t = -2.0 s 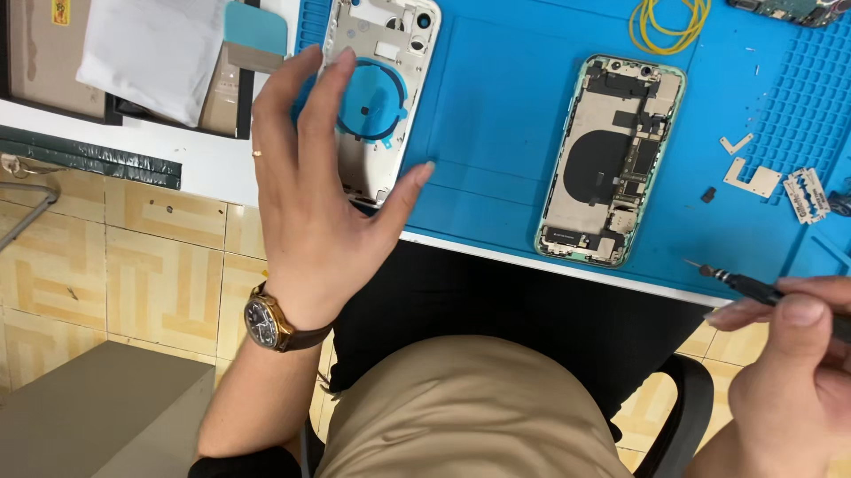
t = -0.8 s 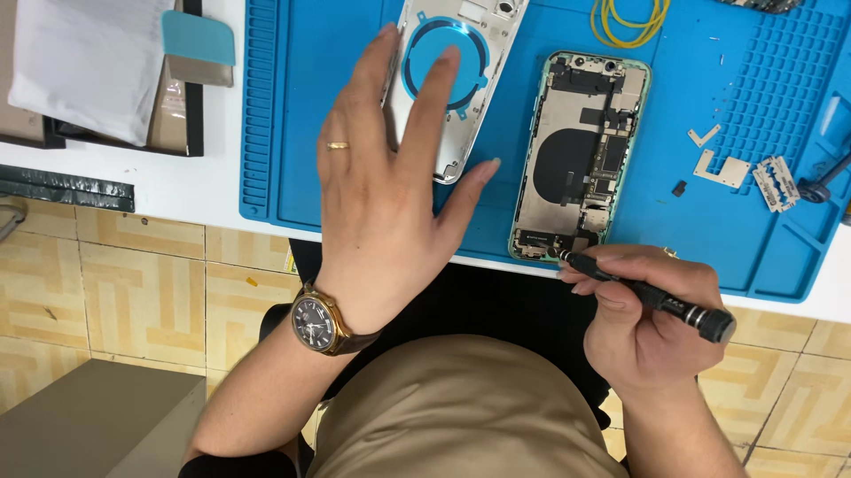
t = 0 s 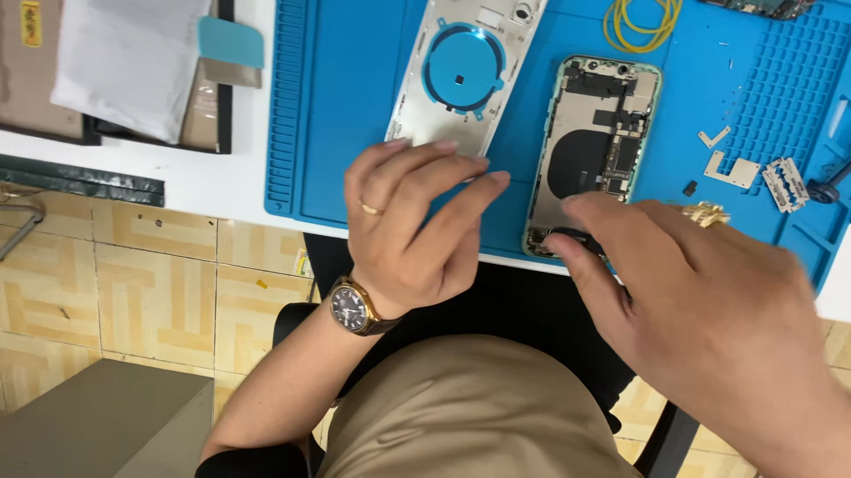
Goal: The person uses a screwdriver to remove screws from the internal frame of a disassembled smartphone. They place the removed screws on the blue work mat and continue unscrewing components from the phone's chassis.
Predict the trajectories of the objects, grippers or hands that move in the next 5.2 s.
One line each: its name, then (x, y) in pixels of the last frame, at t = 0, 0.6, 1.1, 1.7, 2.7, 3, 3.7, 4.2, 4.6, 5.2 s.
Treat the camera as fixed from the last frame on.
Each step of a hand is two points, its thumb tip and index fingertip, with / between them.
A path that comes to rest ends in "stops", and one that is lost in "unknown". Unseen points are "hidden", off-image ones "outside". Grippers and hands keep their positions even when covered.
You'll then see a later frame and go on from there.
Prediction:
black precision screwdriver: (585, 244) (582, 231) (546, 252) (567, 256) (551, 251) (542, 254) (527, 239) (561, 233) (668, 254) (571, 272)
left hand: (456, 208)/(504, 179) (398, 189)/(384, 142) (514, 247)/(497, 232) (355, 144)/(346, 146) (379, 214)/(360, 146) (346, 193)/(308, 111) (430, 229)/(404, 189) (341, 154)/(331, 155) (331, 179)/(301, 146) (377, 235)/(347, 135)
right hand: (561, 251)/(581, 210) (583, 271)/(538, 229) (590, 283)/(551, 258) (571, 259)/(575, 254) (560, 271)/(573, 250) (577, 289)/(543, 233) (541, 260)/(534, 223) (580, 259)/(573, 234) (665, 280)/(667, 255) (584, 296)/(592, 277)

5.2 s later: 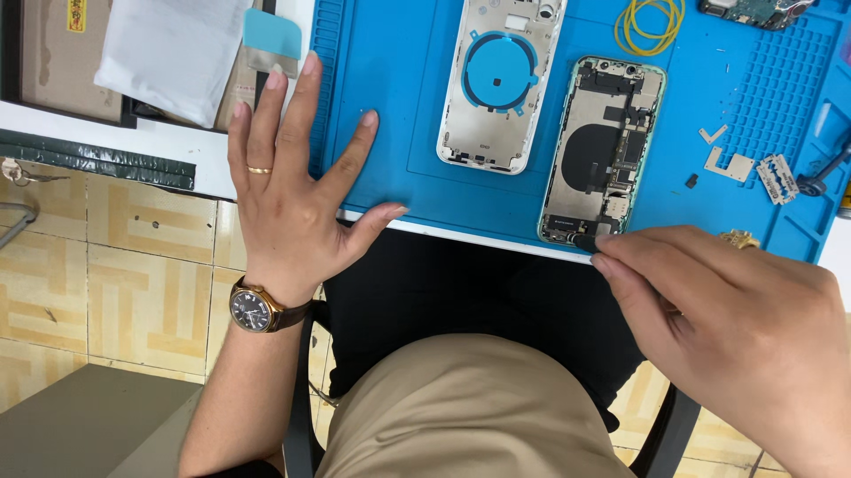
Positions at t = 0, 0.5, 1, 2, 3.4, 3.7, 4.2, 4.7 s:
black precision screwdriver: (592, 244) (585, 237) (563, 234) (591, 234) (584, 235) (585, 233) (580, 233) (617, 246)
left hand: (407, 210)/(379, 115) (369, 197)/(345, 124) (366, 190)/(351, 140) (363, 199)/(348, 136) (533, 238)/(523, 213) stops
right hand: (604, 267)/(611, 249) (597, 259)/(602, 241) (569, 255)/(594, 249) (566, 258)/(644, 287) (595, 253)/(596, 230) (596, 256)/(596, 227) (592, 252)/(595, 232) (581, 270)/(567, 235)

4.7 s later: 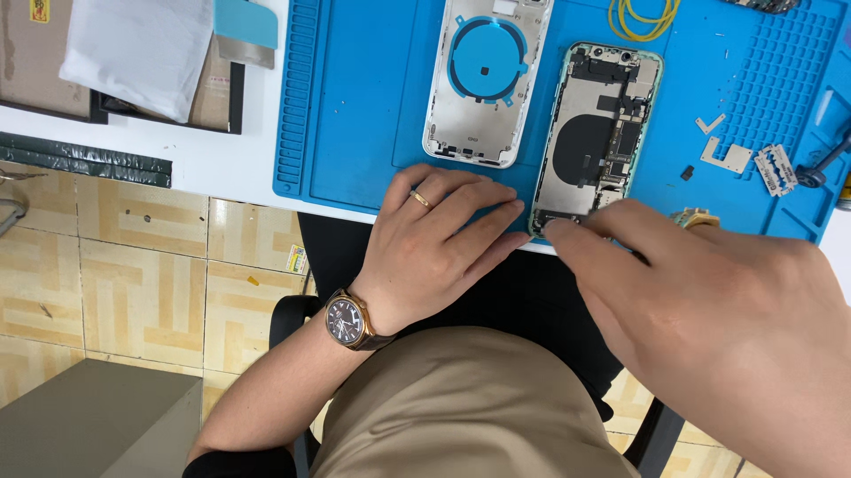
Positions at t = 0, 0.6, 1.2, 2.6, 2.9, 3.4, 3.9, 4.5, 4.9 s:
black precision screwdriver: (614, 243) (563, 233) (568, 237) (609, 246) (612, 247) (575, 242) (604, 258) (569, 235) (570, 237)
left hand: (526, 232)/(515, 206) (532, 226)/(520, 216) (504, 229)/(487, 203) (375, 183)/(350, 122) (333, 184)/(311, 116) (347, 178)/(326, 121) (343, 168)/(324, 118) (403, 201)/(393, 159) (536, 249)/(517, 216)
right hand: (576, 268)/(562, 232) (592, 277)/(575, 232) (587, 261)/(588, 235) (627, 273)/(626, 247) (628, 272)/(631, 250) (587, 258)/(596, 243) (580, 282)/(544, 232) (601, 263)/(582, 239) (589, 262)/(593, 232)

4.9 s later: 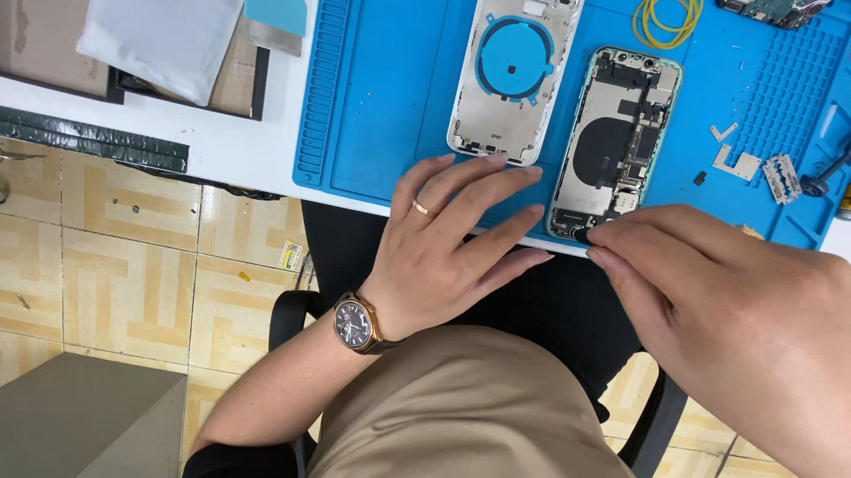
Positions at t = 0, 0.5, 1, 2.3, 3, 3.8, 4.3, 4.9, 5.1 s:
black precision screwdriver: (585, 236) (580, 239) (599, 239) (607, 239) (591, 234) (596, 229) (448, 156) (462, 165) (593, 216)
left hand: (552, 248)/(536, 214) (535, 242)/(520, 217) (402, 140)/(391, 138) (409, 183)/(409, 165) (377, 176)/(389, 164) (346, 176)/(359, 158) (327, 180)/(354, 118) (374, 176)/(387, 117) (354, 196)/(377, 118)
right hand: (604, 261)/(608, 232) (599, 274)/(601, 234) (615, 268)/(620, 239) (614, 259)/(631, 239) (617, 265)/(615, 247) (627, 257)/(613, 227) (454, 175)/(455, 152) (468, 185)/(471, 160) (612, 245)/(616, 220)

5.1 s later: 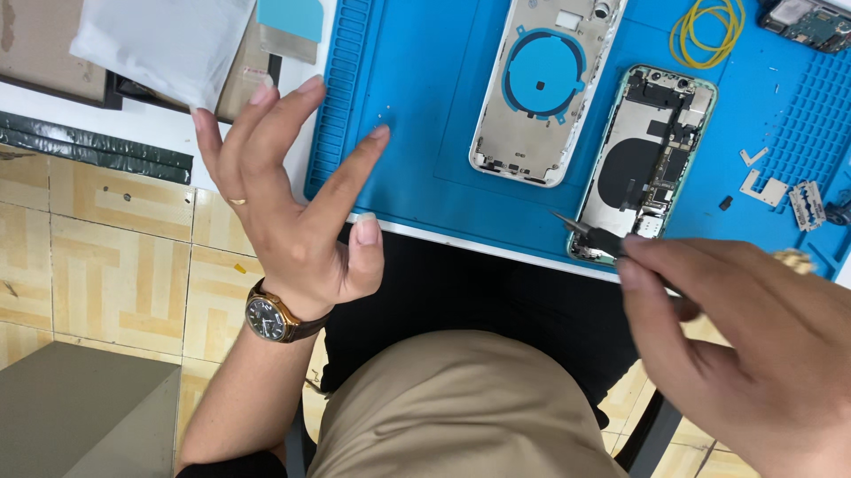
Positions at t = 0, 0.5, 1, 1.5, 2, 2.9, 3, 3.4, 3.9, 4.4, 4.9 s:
black precision screwdriver: (613, 244) (652, 278) (670, 290) (629, 266) (542, 233) (619, 263) (672, 286) (664, 284) (656, 281) (653, 280) (629, 260)
left hand: (366, 224)/(388, 133) (560, 290)/(557, 245) (584, 304)/(577, 252) (466, 305)/(482, 265) (352, 196)/(365, 157) (378, 188)/(399, 152) (387, 194)/(406, 156) (520, 261)/(544, 239) (559, 279)/(582, 244) (561, 280)/(578, 245) (507, 279)/(523, 244)
right hand: (632, 276)/(637, 250) (656, 300)/(667, 278) (659, 320)/(631, 274) (647, 300)/(644, 262) (551, 245)/(555, 233) (634, 278)/(648, 270) (679, 323)/(684, 282) (674, 314)/(687, 290) (666, 311)/(676, 288) (636, 309)/(705, 328) (650, 312)/(651, 247)

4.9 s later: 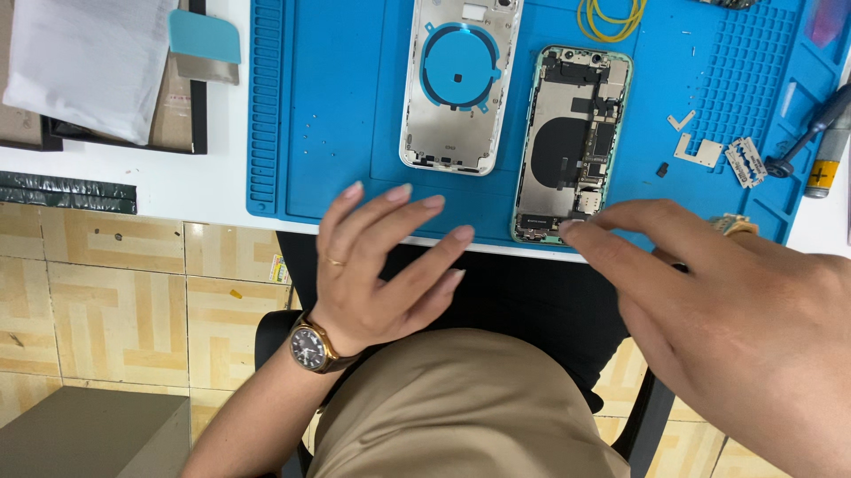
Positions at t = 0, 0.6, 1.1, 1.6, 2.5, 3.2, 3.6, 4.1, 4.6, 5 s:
black precision screwdriver: (574, 235) (418, 190) (392, 182) (653, 268) (636, 267) (621, 256) (544, 243) (649, 267) stops
left hand: (455, 267)/(467, 231) (298, 194)/(295, 120) (346, 203)/(368, 150) (343, 194)/(360, 146) (507, 270)/(538, 230) (396, 242)/(416, 198) (314, 209)/(331, 177) (304, 208)/(331, 176) stops
right hand: (599, 284)/(593, 220) (428, 211)/(427, 187) (403, 206)/(401, 180) (660, 289)/(665, 269) (626, 293)/(646, 248) (663, 288)/(630, 259) (562, 249)/(560, 245) (652, 285)/(659, 264) stops

